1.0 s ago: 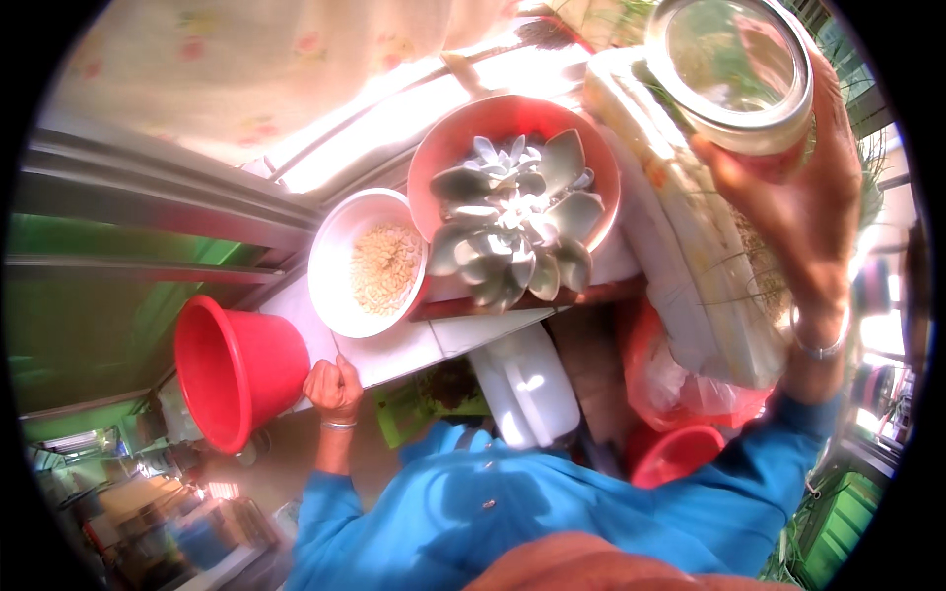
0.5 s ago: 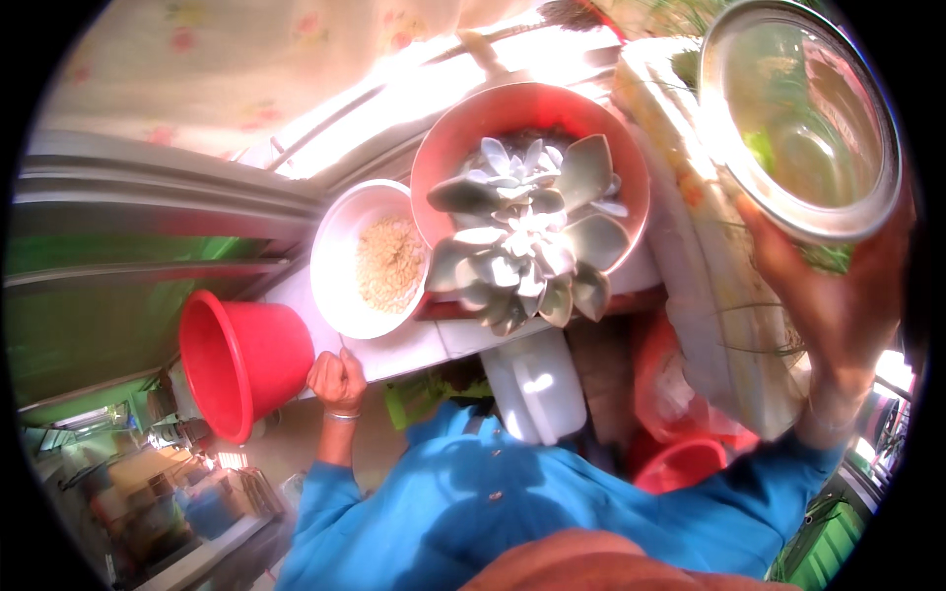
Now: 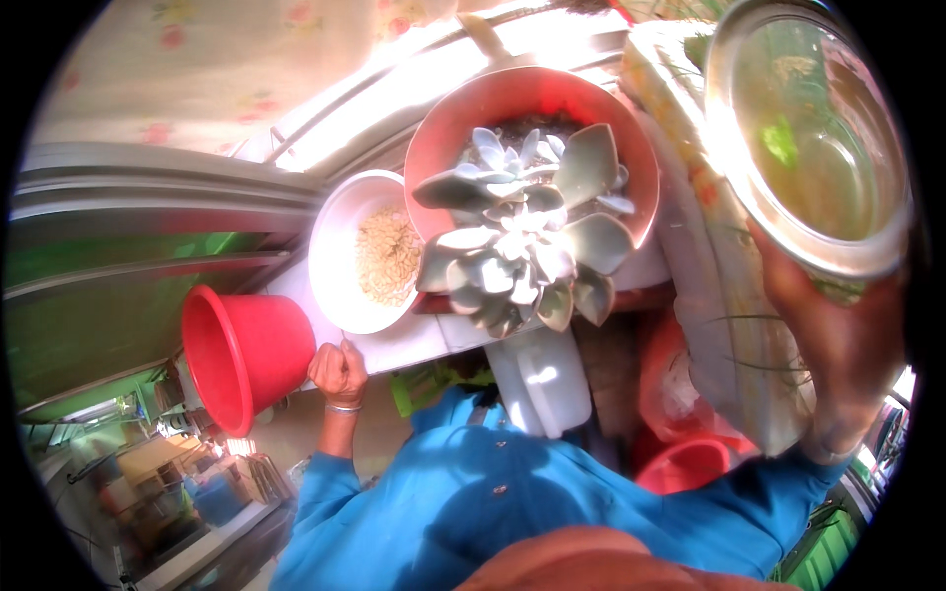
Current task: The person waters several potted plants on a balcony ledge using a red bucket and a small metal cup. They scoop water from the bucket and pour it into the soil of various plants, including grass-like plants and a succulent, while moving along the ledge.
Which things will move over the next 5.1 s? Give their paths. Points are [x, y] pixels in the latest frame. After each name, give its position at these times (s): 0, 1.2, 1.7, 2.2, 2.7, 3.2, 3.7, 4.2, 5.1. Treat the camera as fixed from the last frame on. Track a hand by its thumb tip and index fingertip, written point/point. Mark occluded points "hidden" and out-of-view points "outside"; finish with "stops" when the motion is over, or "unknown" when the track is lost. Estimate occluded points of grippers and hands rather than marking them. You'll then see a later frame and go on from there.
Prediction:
clear jar cup with metal rim and pink label: [810, 148] hidden [829, 74] hidden hidden hidden hidden [645, 5] [161, 394]
left hand: [340, 341]/[342, 365] [346, 333]/[348, 360] [348, 332]/[350, 359] [352, 329]/[351, 355] [352, 332]/[352, 356] [353, 331]/[352, 356] [355, 327]/[354, 351] [365, 326]/[362, 346] [381, 323]/[377, 334]

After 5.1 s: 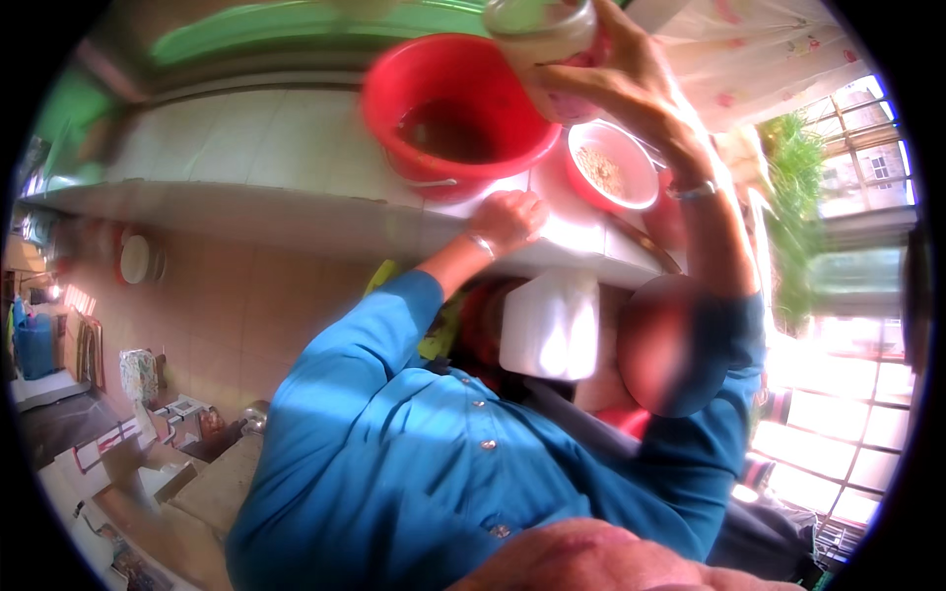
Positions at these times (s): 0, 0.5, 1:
clear jar cup with metal rim and pink label: [551, 53] [464, 126] [452, 130]
right hand: [533, 73]/[547, 4] [457, 142]/[462, 106] [453, 154]/[450, 107]

